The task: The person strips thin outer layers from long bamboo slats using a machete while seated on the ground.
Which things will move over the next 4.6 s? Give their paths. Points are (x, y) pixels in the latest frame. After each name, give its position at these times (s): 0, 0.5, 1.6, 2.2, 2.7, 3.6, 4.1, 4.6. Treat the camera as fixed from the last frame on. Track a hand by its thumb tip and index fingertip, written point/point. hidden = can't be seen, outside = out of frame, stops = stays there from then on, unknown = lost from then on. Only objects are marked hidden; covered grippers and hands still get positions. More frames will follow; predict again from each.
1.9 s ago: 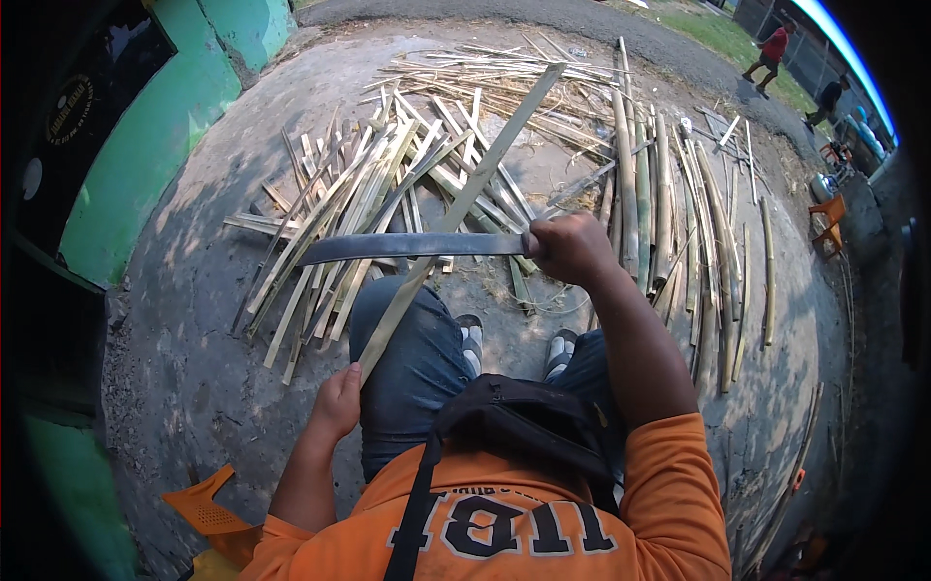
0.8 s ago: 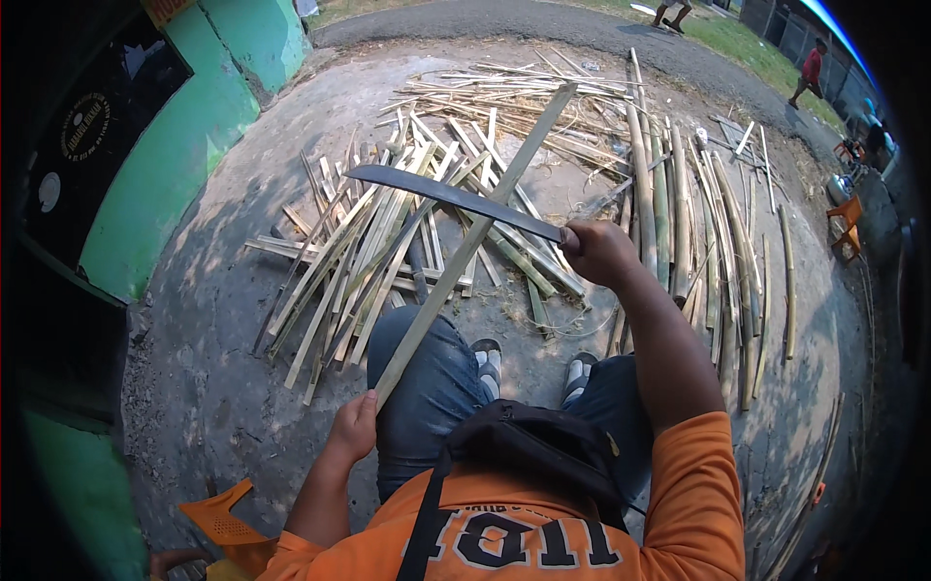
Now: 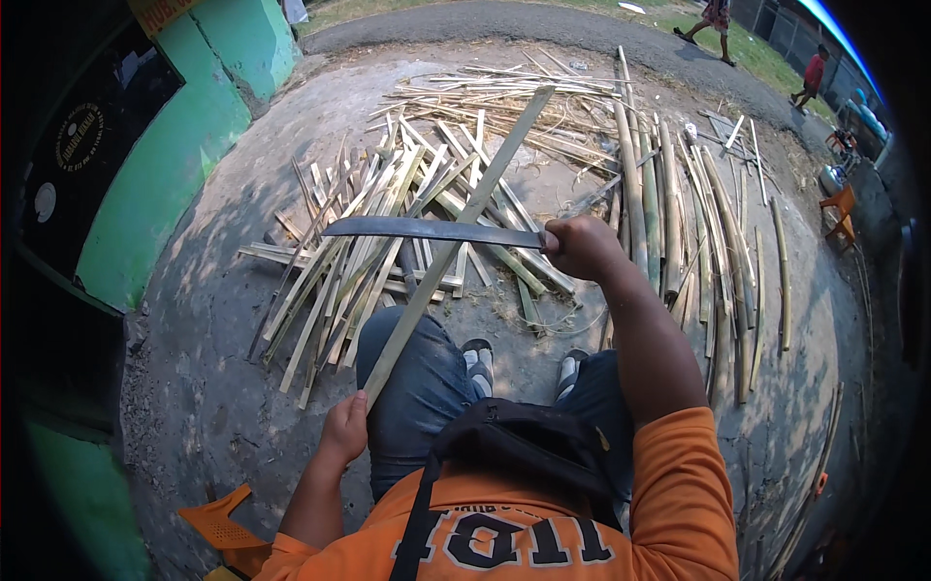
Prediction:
long steel machete: (454, 231) (450, 253) (544, 166) (563, 154) (445, 256) (429, 257) (444, 236) (504, 169)
long flat bamboo slat: (458, 232) (457, 240) (467, 248) (471, 250) (469, 235) (463, 233) (463, 246) (458, 248)
right hand: (550, 237)/(558, 241) (547, 245)/(556, 248) (589, 225)/(595, 222) (591, 217)/(598, 219) (541, 239)/(553, 242) (530, 243)/(542, 245) (545, 242)/(555, 244) (556, 234)/(564, 233)

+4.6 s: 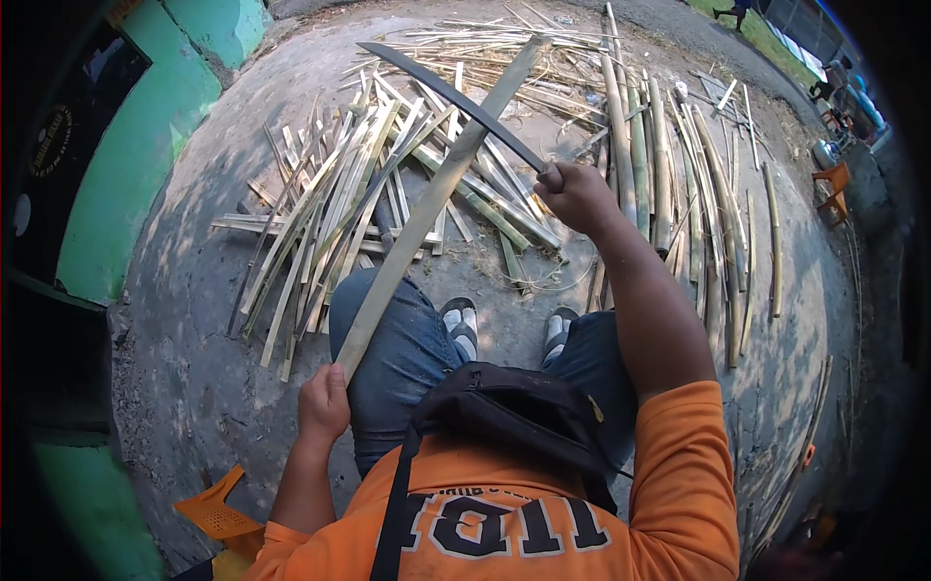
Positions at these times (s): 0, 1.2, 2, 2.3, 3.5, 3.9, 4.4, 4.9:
long steel machete: (480, 115) (559, 97) (547, 86) (446, 171) (553, 98) (504, 122) (452, 164) (556, 104)
long flat bamboo slat: (432, 202) (449, 201) (446, 190) (447, 184) (450, 201) (450, 193) (449, 193) (453, 204)
right hand: (540, 184)/(548, 182) (601, 167)/(611, 168) (595, 163)/(605, 166) (555, 168)/(569, 170) (596, 161)/(603, 164) (579, 169)/(587, 169) (556, 174)/(569, 178) (594, 172)/(599, 170)

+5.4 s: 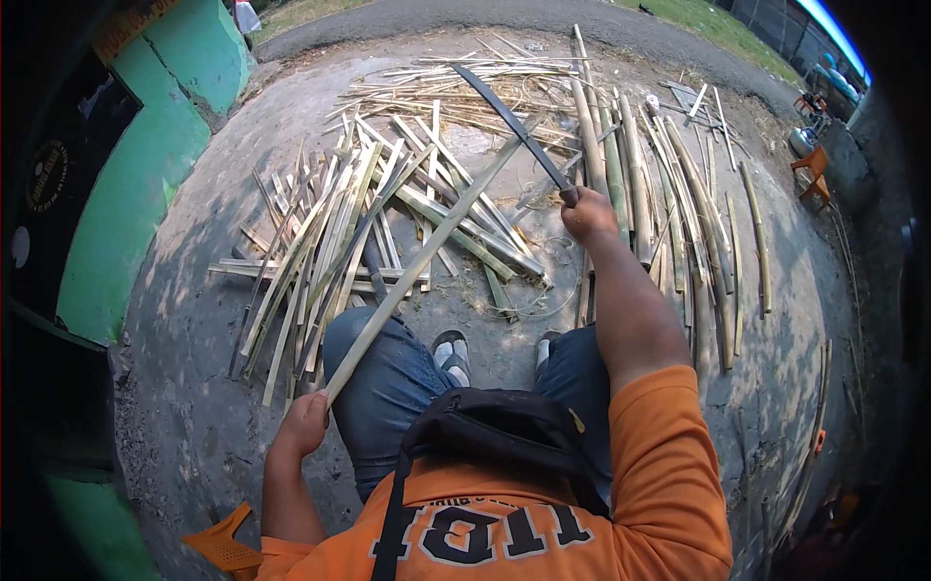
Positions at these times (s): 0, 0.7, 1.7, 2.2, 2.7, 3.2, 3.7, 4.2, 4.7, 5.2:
long steel machete: (528, 141) (531, 117) (516, 125) (477, 150) (568, 117) (425, 219) (622, 158) (572, 97) (459, 154) (418, 205)
long flat bamboo slat: (432, 247) (426, 230) (431, 229) (432, 223) (434, 234) (430, 221) (443, 231) (443, 229) (427, 233) (427, 224)
right hand: (566, 193)/(567, 191) (565, 187)/(569, 184) (570, 185)/(576, 187) (559, 177)/(569, 181) (573, 193)/(574, 195) (526, 202)/(534, 201) (611, 206)/(621, 213) (581, 175)/(592, 177) (536, 200)/(547, 199) (526, 200)/(534, 202)

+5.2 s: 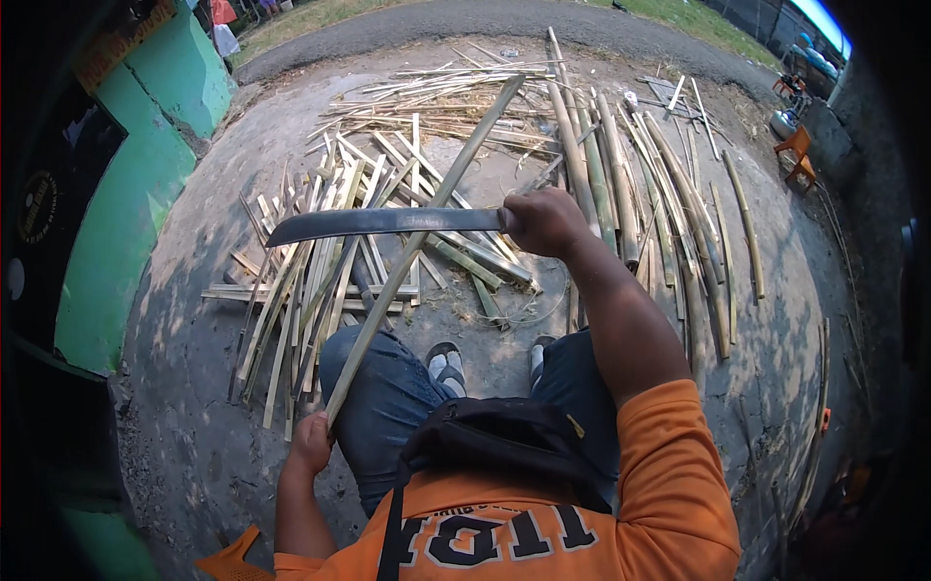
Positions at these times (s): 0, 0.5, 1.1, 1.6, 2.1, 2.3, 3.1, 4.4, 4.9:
long steel machete: (407, 221) (552, 123) (383, 252) (367, 294) (374, 261) (371, 301) (387, 232) (403, 197) (481, 140)
long flat bamboo slat: (417, 238) (421, 247) (403, 238) (391, 233) (390, 228) (393, 235) (393, 242) (390, 236) (396, 244)
left hand: (322, 410)/(332, 428) (323, 410)/(331, 429) (321, 410)/(333, 427) (323, 413)/(338, 426) (324, 412)/(343, 415) (326, 411)/(345, 414) (328, 410)/(342, 422) stops
right hand: (513, 210)/(522, 212) (567, 194)/(576, 191) (486, 244)/(493, 240) (469, 260)/(477, 258) (476, 252)/(488, 250) (468, 267)/(478, 263) (481, 248)/(490, 249) (493, 240)/(497, 237) (521, 213)/(531, 209)

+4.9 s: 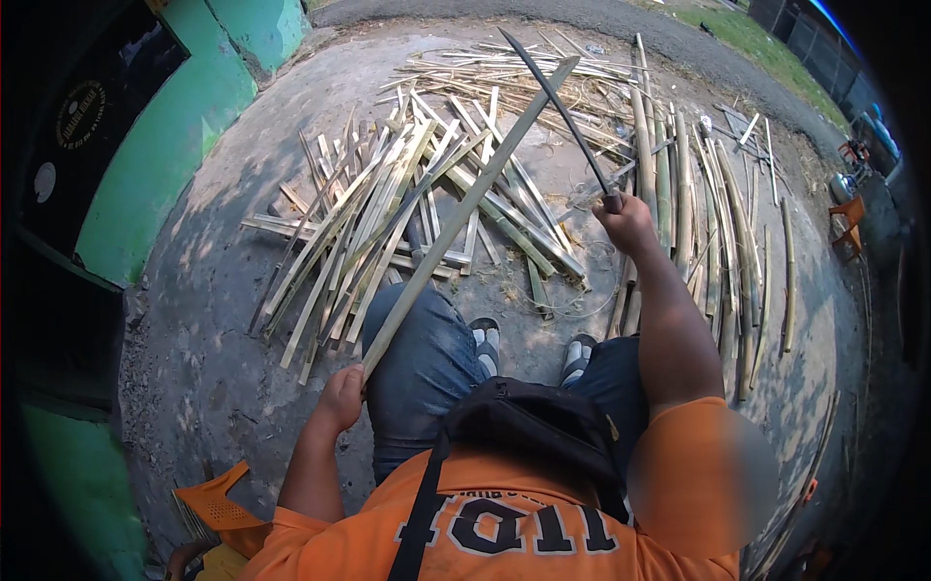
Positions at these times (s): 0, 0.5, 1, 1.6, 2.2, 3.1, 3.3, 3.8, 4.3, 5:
long steel machete: (572, 125) (532, 131) (588, 102) (585, 64) (615, 31) (494, 95) (465, 107) (400, 159) (609, 60) (545, 113)
long flat bamboo slat: (465, 208) (459, 199) (437, 193) (469, 121) (531, 36) (519, 156) (489, 163) (430, 204) (342, 175) (389, 233)
left hand: (358, 362)/(369, 383) (353, 363)/(365, 383) (346, 360)/(354, 384) (365, 304)/(375, 321) (470, 232)/(481, 244) (333, 153)/(295, 122) (266, 122)/(236, 57) (224, 66)/outside (174, 139)/(148, 139) (324, 379)/(287, 381)
right hand: (596, 206)/(606, 204) (581, 204)/(588, 201) (591, 194)/(601, 201) (534, 185)/(529, 191) (536, 177)/(519, 177) (558, 224)/(565, 208) (547, 240)/(553, 227) (530, 284)/(531, 263) (625, 190)/(633, 190) (598, 220)/(612, 217)

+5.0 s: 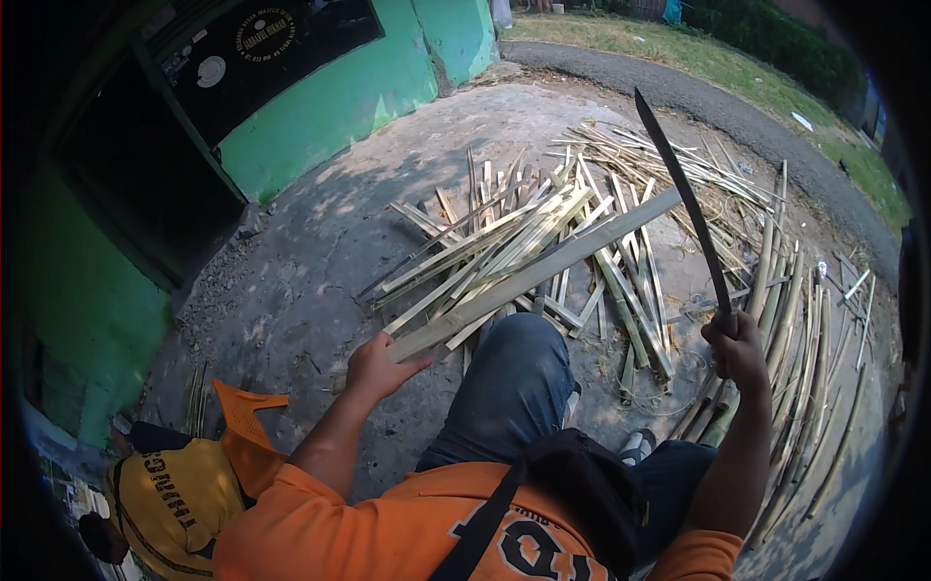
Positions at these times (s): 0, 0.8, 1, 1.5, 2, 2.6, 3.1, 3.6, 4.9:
long steel machete: (698, 221) (638, 254) (576, 281) (582, 293) (588, 288) (575, 305) (608, 301) (592, 313) (599, 325)
long flat bamboo slat: (541, 270) (566, 294) (556, 290) (592, 315) (578, 286) (590, 286) (608, 293) (599, 289) (633, 304)
left hand: (430, 360)/(393, 346) (452, 419)/(442, 412) (461, 418)/(450, 415) (475, 421)/(461, 420) (467, 395)/(456, 408) (464, 394)/(449, 404) (473, 389)/(454, 400) (475, 390)/(456, 403) (480, 378)/(462, 399)
right hand: (709, 324)/(720, 327) (691, 340)/(708, 339) (656, 350)/(672, 345) (647, 352)/(658, 345) (653, 344)/(665, 344) (656, 344)/(663, 345) (665, 363)/(678, 360) (665, 356)/(670, 358) (674, 371)/(676, 368)

